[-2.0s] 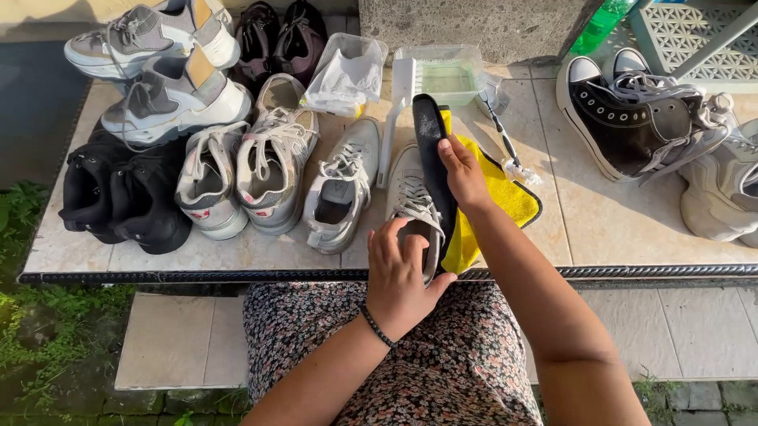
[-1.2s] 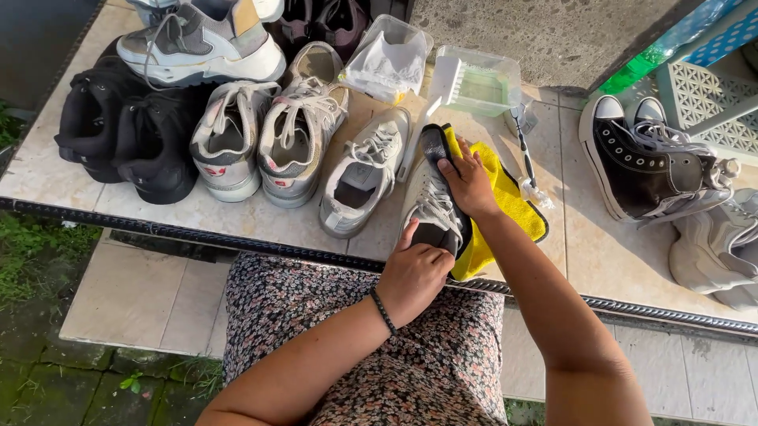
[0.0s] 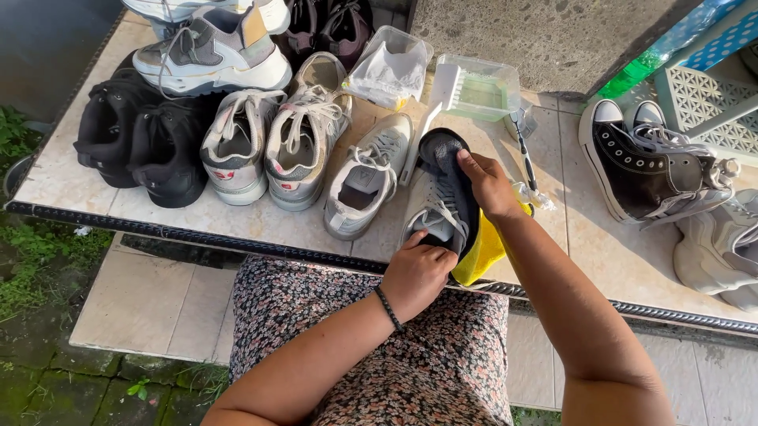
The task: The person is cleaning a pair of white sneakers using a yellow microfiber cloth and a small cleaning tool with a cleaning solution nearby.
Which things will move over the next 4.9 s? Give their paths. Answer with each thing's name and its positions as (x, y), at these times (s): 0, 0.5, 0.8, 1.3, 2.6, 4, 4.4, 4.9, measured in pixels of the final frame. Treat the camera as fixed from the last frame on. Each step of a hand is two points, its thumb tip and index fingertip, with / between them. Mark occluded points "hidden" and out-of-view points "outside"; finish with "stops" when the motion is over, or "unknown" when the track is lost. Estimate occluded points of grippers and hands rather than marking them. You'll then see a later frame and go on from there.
white sneaker: (435, 213) (435, 224) (430, 221) (439, 214) (416, 247) (415, 237) (420, 233) (417, 240)
yellow and gray microfiber cloth: (474, 215) (469, 218) (471, 216) (480, 219) (478, 205) (484, 207) stops
left hand: (446, 266)/(450, 262) (450, 267)/(453, 260) (448, 270)/(451, 250) (459, 251)/(459, 246) (465, 273)/(458, 282) stops
right hand: (458, 151)/(447, 170) (447, 183)/(437, 191) (422, 184)/(419, 190) (474, 161)/(459, 182) (458, 249)/(431, 213) (448, 234)/(443, 202) (443, 234)/(452, 224) (443, 234)/(441, 225)

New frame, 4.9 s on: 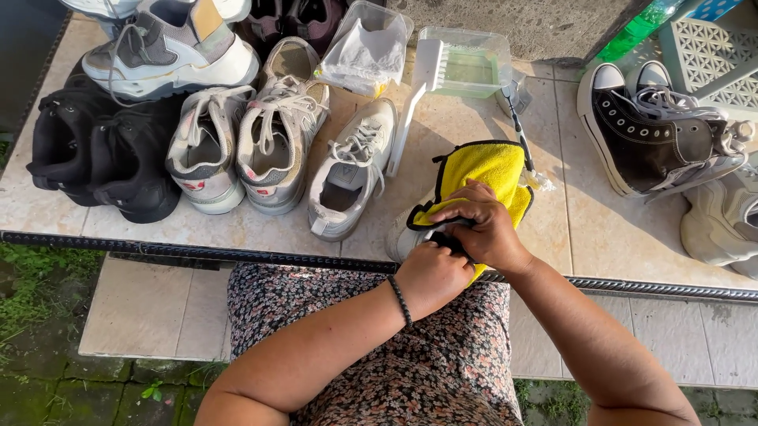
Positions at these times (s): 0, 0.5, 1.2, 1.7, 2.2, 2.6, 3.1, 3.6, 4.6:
white sneaker: (409, 234) (429, 216) (402, 239) (408, 224) (408, 225) (405, 229) (413, 219) (412, 217) (428, 201)
left hand: (459, 264)/(457, 276) (465, 263)/(454, 271) (463, 264)/(455, 265) (463, 258)/(450, 270) (463, 267)/(454, 278) (462, 263)/(453, 277) (459, 262)/(451, 273) (449, 255)/(452, 260) (431, 240)/(445, 244)
right hand: (435, 227)/(433, 218) (440, 226)/(461, 177) (450, 242)/(432, 201) (443, 218)/(437, 209) (458, 229)/(421, 223) (438, 220)/(426, 208) (453, 223)/(442, 210) (444, 208)/(455, 192) (441, 160)/(456, 130)

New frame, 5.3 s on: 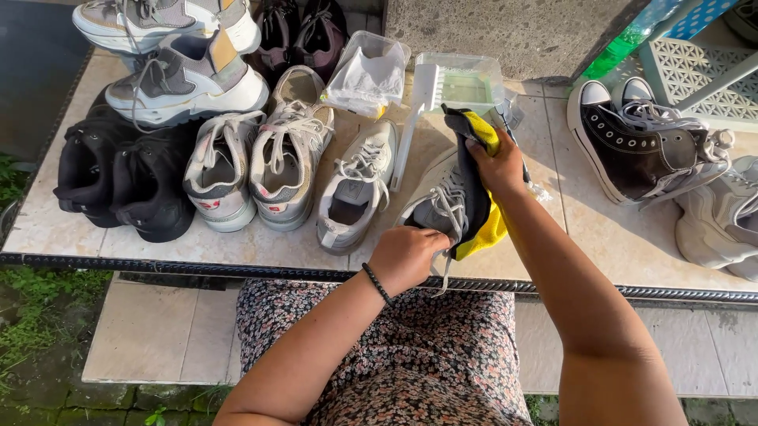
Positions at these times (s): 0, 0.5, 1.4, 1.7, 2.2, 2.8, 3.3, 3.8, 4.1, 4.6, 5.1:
yellow and gray microfiber cloth: (477, 189) (476, 186) (540, 171) (496, 182) (502, 178) (496, 209) (615, 222) (563, 232) (536, 222) stops
black and white toothbrush: (509, 133) (509, 133) (509, 133) (509, 133) (509, 133) (509, 133) (509, 133) (509, 133) (506, 134) (524, 113) (479, 92)
left hand: (429, 245)/(445, 249) (429, 247)/(438, 245) (436, 241)/(440, 237) (437, 242)/(443, 239) (433, 243)/(438, 236) (430, 240)/(439, 218) (437, 244)/(431, 234) (441, 240)/(438, 231) stops
right hand: (461, 144)/(474, 136) (470, 167)/(465, 145) (489, 144)/(482, 150) (436, 159)/(447, 156) (436, 157)/(443, 156) (450, 190)/(450, 218) (544, 199)/(561, 201) (531, 177)/(536, 173) (498, 156)/(517, 146) (521, 146)/(526, 142) (485, 115)/(487, 109)

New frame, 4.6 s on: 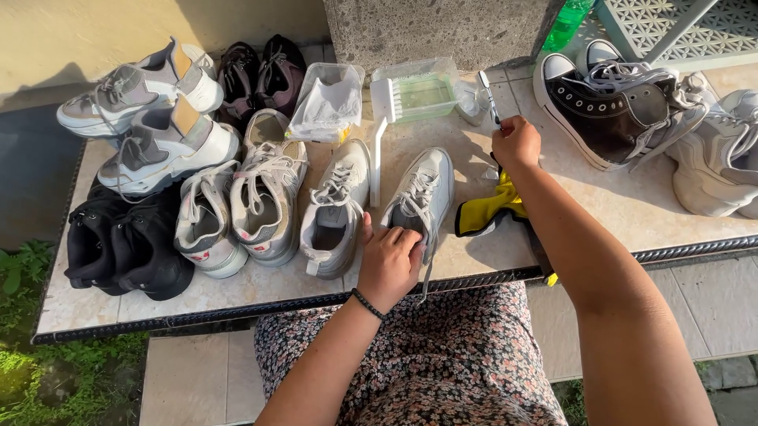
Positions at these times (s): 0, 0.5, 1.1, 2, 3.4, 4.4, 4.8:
black and white toothbrush: (490, 102) (440, 90) (430, 93) (434, 87) (450, 102) (467, 162) (411, 226)
left hand: (421, 246)/(417, 241) (423, 247)/(420, 243) (422, 245)/(419, 243) (421, 246)/(418, 249) (386, 215)/(395, 207) (413, 216)/(408, 196) (396, 235)/(382, 200)
right hand: (497, 134)/(501, 128) (454, 111)/(455, 106) (439, 111)/(436, 109) (442, 103)/(434, 103) (455, 128)/(456, 118) (469, 193)/(467, 186) (465, 267)/(463, 244)

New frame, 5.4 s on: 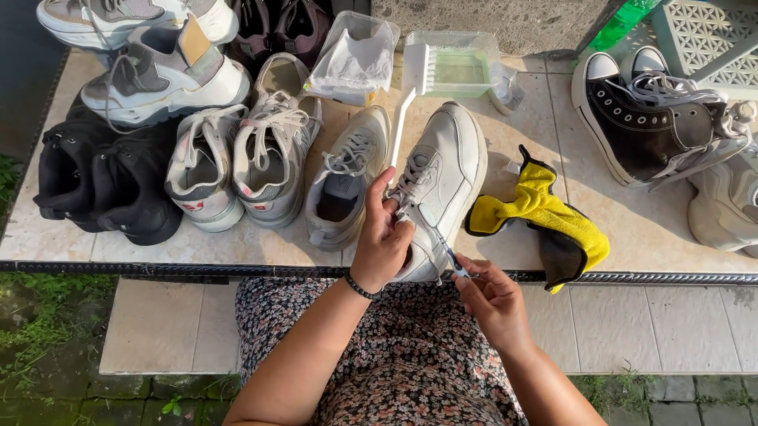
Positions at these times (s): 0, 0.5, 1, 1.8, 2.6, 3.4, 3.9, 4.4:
white sneaker: (437, 187) (440, 189) (443, 190) (447, 190) (459, 196) (459, 197) (457, 197) (452, 195)
black and white toothbrush: (444, 243) (455, 236) (454, 245) (464, 228) (472, 232) (474, 214) (479, 224) (480, 196)
left hand: (403, 227)/(391, 170) (401, 230)/(395, 171) (412, 239)/(405, 183) (418, 239)/(401, 175) (423, 250)/(411, 185) stops
right hand: (458, 282)/(459, 258) (469, 276)/(470, 253) (465, 287)/(467, 264) (473, 272)/(475, 248) (488, 272)/(489, 250) (490, 250)/(489, 228) (500, 265)/(498, 244) (499, 239)/(500, 216)

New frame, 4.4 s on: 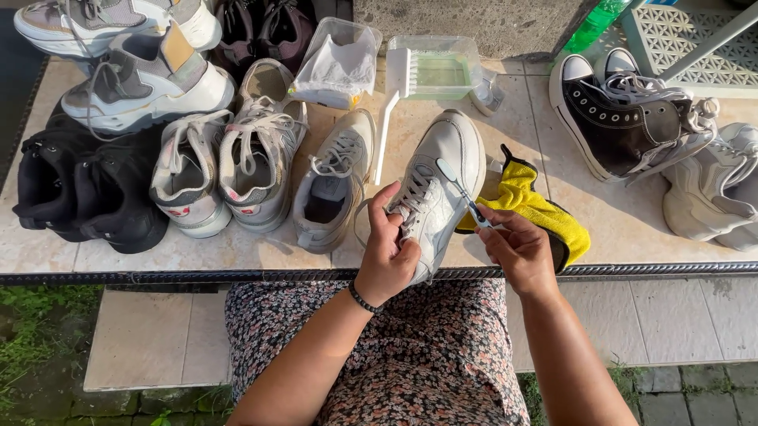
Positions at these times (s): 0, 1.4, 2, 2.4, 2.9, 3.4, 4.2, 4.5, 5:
white sneaker: (435, 193) (434, 190) (421, 184) (412, 185) stops
black and white toothbrush: (463, 194) (462, 230) (434, 248) (441, 229) (432, 230) (434, 228) (444, 202) (426, 232) (435, 210)
left hand: (408, 245)/(399, 182) (411, 237)/(398, 190) (386, 217)/(373, 172) (383, 218)/(373, 177) (392, 211)/(384, 169) (393, 223)/(383, 175) (396, 226)/(392, 172) stops
right hand: (483, 236)/(484, 213) (471, 269)/(472, 248) (445, 286)/(445, 264) (450, 268)/(451, 247) (441, 271)/(441, 249) (440, 269)/(442, 247) (446, 241)/(449, 222) (433, 272)/(433, 254) (445, 248)/(445, 227)

